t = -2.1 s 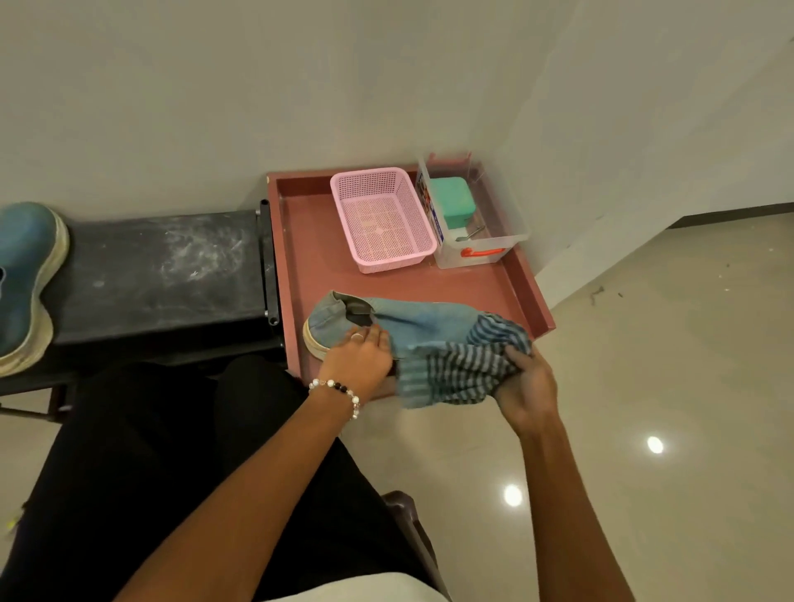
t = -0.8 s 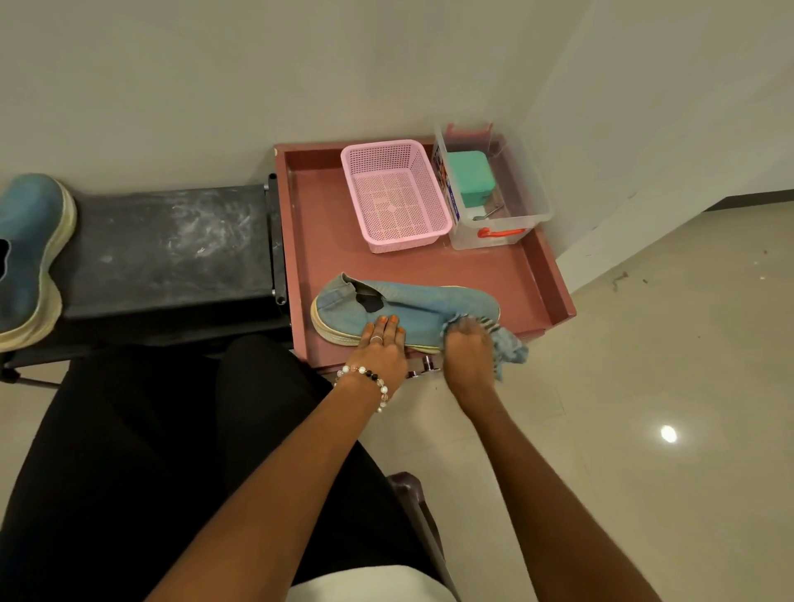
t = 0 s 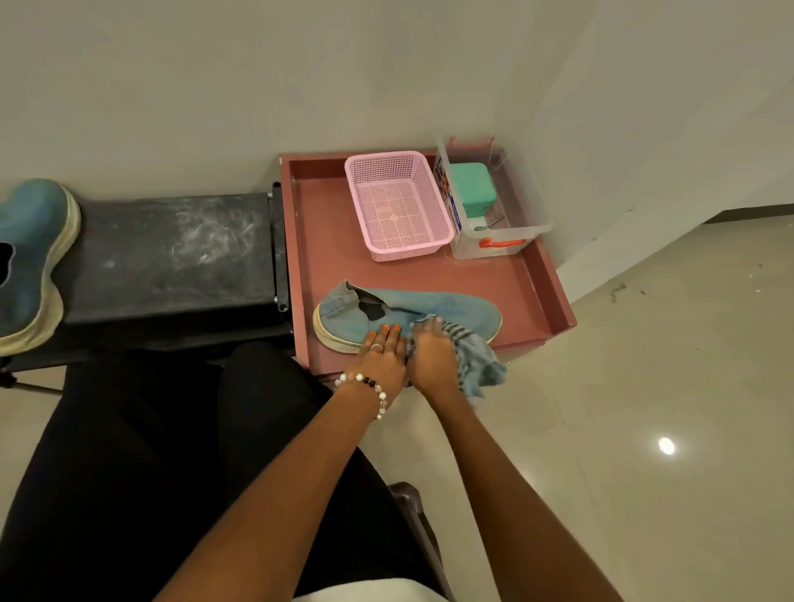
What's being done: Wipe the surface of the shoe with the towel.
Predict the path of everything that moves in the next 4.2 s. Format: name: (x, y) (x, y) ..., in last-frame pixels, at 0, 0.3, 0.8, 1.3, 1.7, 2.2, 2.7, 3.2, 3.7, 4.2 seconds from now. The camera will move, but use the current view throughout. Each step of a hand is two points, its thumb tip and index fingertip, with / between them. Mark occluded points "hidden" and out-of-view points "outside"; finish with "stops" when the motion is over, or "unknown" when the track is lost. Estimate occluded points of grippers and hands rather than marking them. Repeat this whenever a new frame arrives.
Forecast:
blue checked towel: (469, 355) (492, 339) (474, 346) (440, 341) (450, 339) (491, 329) (504, 337) (506, 348) (506, 355) (499, 357)
left hand: (392, 368)/(400, 325) (388, 362)/(401, 326) (391, 361)/(400, 325) (368, 354)/(375, 319) (370, 354)/(376, 323) (367, 356)/(376, 323) (370, 355)/(376, 323) (370, 355)/(376, 322) (370, 354)/(378, 321) (380, 379)/(393, 345)
right hand: (422, 345)/(421, 318) (461, 345)/(465, 312) (424, 344)/(427, 304) (409, 358)/(390, 309) (425, 374)/(420, 308) (471, 354)/(469, 309) (477, 354)/(476, 319) (465, 354)/(467, 322) (459, 358)/(459, 337) (540, 344)/(529, 326)

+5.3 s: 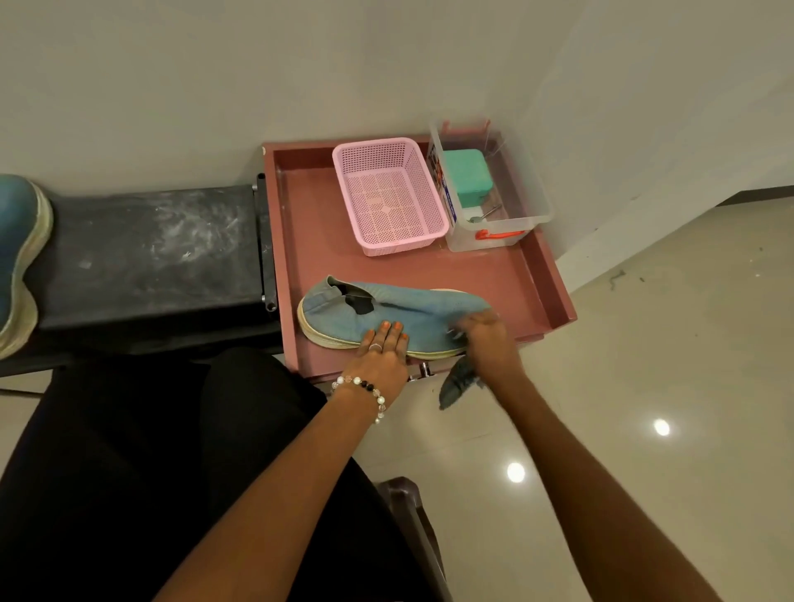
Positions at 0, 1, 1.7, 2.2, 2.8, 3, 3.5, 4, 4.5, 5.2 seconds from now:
blue slip-on shoe: (397, 317) (402, 315) (318, 342) (318, 342) (412, 322) (392, 315) (394, 314) (394, 312) (394, 311) (399, 320)
blue checked towel: (460, 366) (454, 352) (455, 363) (448, 387) (515, 309) (439, 315) (439, 323) (441, 333) (431, 333) (489, 338)
left hand: (390, 361)/(400, 322) (392, 337)/(387, 305) (427, 338)/(423, 339) (420, 315)/(424, 310) (404, 331)/(417, 294) (379, 330)/(393, 293) (373, 329)/(390, 290) (390, 350)/(398, 311) (378, 366)/(392, 327) (376, 362)/(394, 322)
right hand: (466, 341)/(457, 333) (483, 335)/(480, 316) (468, 367)/(486, 332) (483, 416)/(446, 353) (505, 321)/(526, 296) (412, 344)/(432, 292) (411, 343)/(428, 300) (423, 358)/(421, 311) (409, 364)/(408, 315) (476, 348)/(470, 316)

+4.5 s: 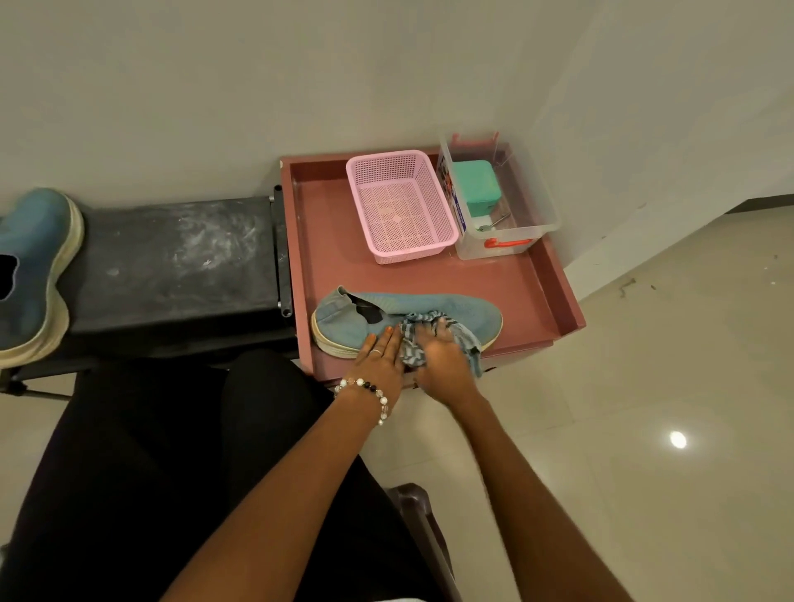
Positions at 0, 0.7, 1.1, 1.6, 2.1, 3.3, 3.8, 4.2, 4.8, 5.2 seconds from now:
blue slip-on shoe: (404, 318) (409, 326) (409, 326) (408, 325) (411, 345) (399, 339) (401, 342) (403, 341) (407, 343) (406, 336)
blue checked towel: (440, 339) (498, 344) (488, 345) (475, 343) (521, 304) (433, 330) (437, 334) (419, 330) (473, 346) (431, 344)
left hand: (389, 371)/(403, 333) (387, 367)/(405, 328) (386, 369)/(404, 329) (385, 371)/(405, 329) (378, 372)/(400, 345) (365, 378)/(386, 349) (366, 378)/(389, 346) (365, 376)/(375, 366) (366, 383)/(391, 345) (365, 377)/(385, 353)
right hand: (420, 369)/(419, 322) (486, 354)/(479, 322) (486, 359)/(478, 333) (452, 358)/(459, 325) (521, 320)/(516, 298) (437, 364)/(414, 323) (453, 366)/(433, 333) (410, 372)/(391, 340) (484, 393)/(467, 367) (416, 374)/(400, 349)

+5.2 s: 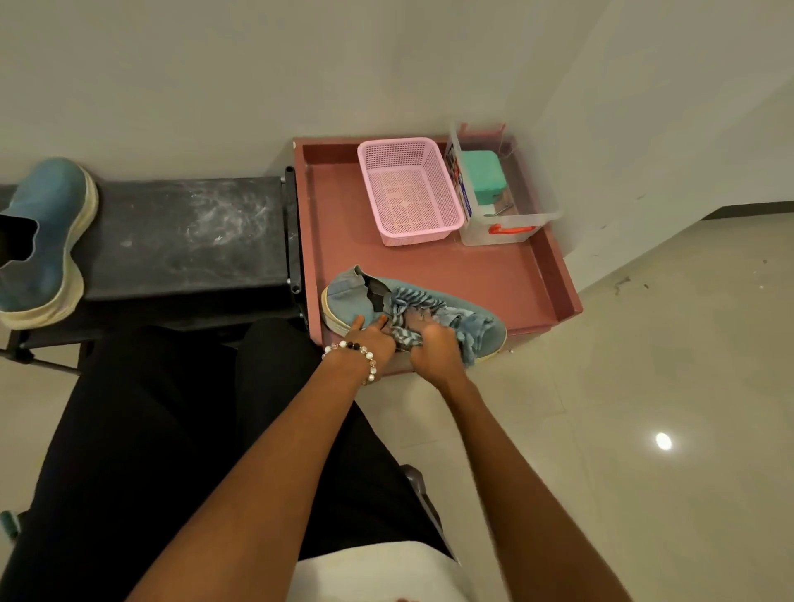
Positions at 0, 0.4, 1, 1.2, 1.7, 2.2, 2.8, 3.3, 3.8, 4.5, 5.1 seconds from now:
blue slip-on shoe: (412, 314) (410, 314) (413, 317) (414, 322) (415, 321) (412, 317) (414, 318) (409, 315) (413, 310) (413, 309) (443, 351)
blue checked towel: (437, 321) (453, 335) (443, 342) (501, 341) (492, 340) (472, 329) (464, 332) (453, 334) (435, 338) (458, 305) (485, 390)
left hand: (372, 351)/(392, 330) (374, 353)/(396, 321) (373, 356)/(397, 320) (373, 354)/(398, 321) (375, 354)/(397, 322) (370, 353)/(398, 322) (372, 354)/(399, 322) (372, 353)/(399, 321) (371, 352)/(397, 327) (391, 331)/(402, 318) (403, 340)/(415, 329)
right hand: (422, 349)/(406, 326) (422, 351)/(419, 338) (429, 370)/(420, 360) (495, 379)/(489, 358) (482, 383)/(472, 361) (453, 358)/(448, 347) (461, 359)/(458, 348) (459, 381)/(446, 337) (460, 360)/(434, 343) (467, 319)/(459, 297) (490, 386)/(481, 383)

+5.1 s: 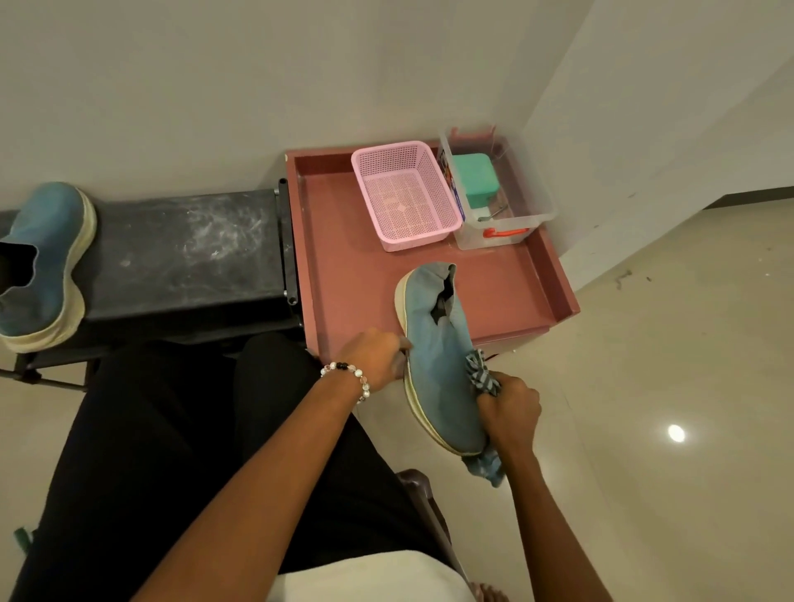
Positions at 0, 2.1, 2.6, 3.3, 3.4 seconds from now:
blue slip-on shoe: (440, 357) (392, 318) (395, 318) (441, 273) (434, 277)
blue checked towel: (484, 395) (441, 278) (445, 278) (407, 305) (405, 309)
left hand: (399, 349)/(411, 337) (365, 346)/(344, 332) (364, 343)/(328, 303) (361, 333)/(318, 290) (365, 343)/(320, 291)
right hand: (488, 391)/(480, 388) (415, 303)/(391, 279) (427, 300)/(410, 275) (377, 334)/(367, 314) (408, 333)/(379, 314)

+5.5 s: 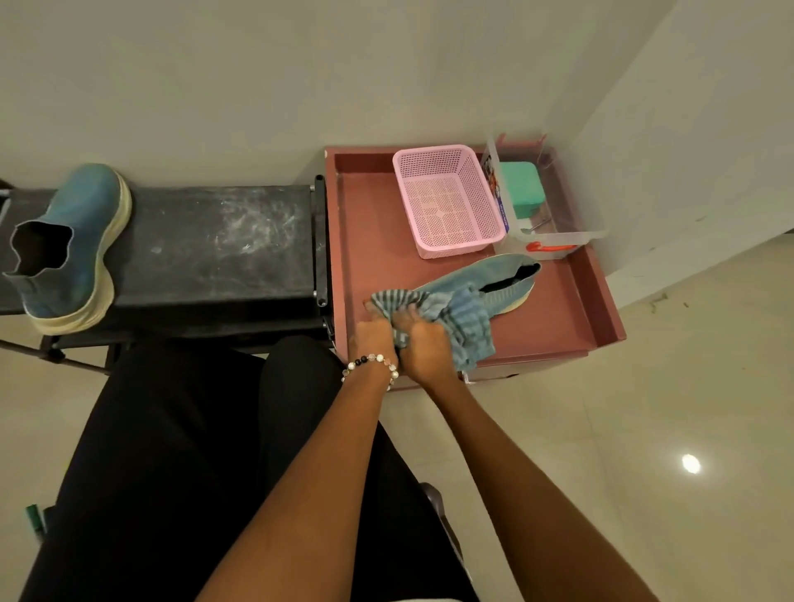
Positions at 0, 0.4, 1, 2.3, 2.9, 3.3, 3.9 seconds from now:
blue slip-on shoe: hidden hidden (479, 285) (428, 327) (480, 285) (483, 286) (477, 289)
blue checked towel: (442, 319) (485, 297) (440, 316) (471, 294) (446, 311) stops
right hand: (405, 342)/(394, 313) (446, 309)/(441, 300) (403, 333)/(392, 314) (466, 321)/(450, 306) (446, 340)/(420, 323) (404, 354)/(394, 332) (447, 344)/(420, 323)

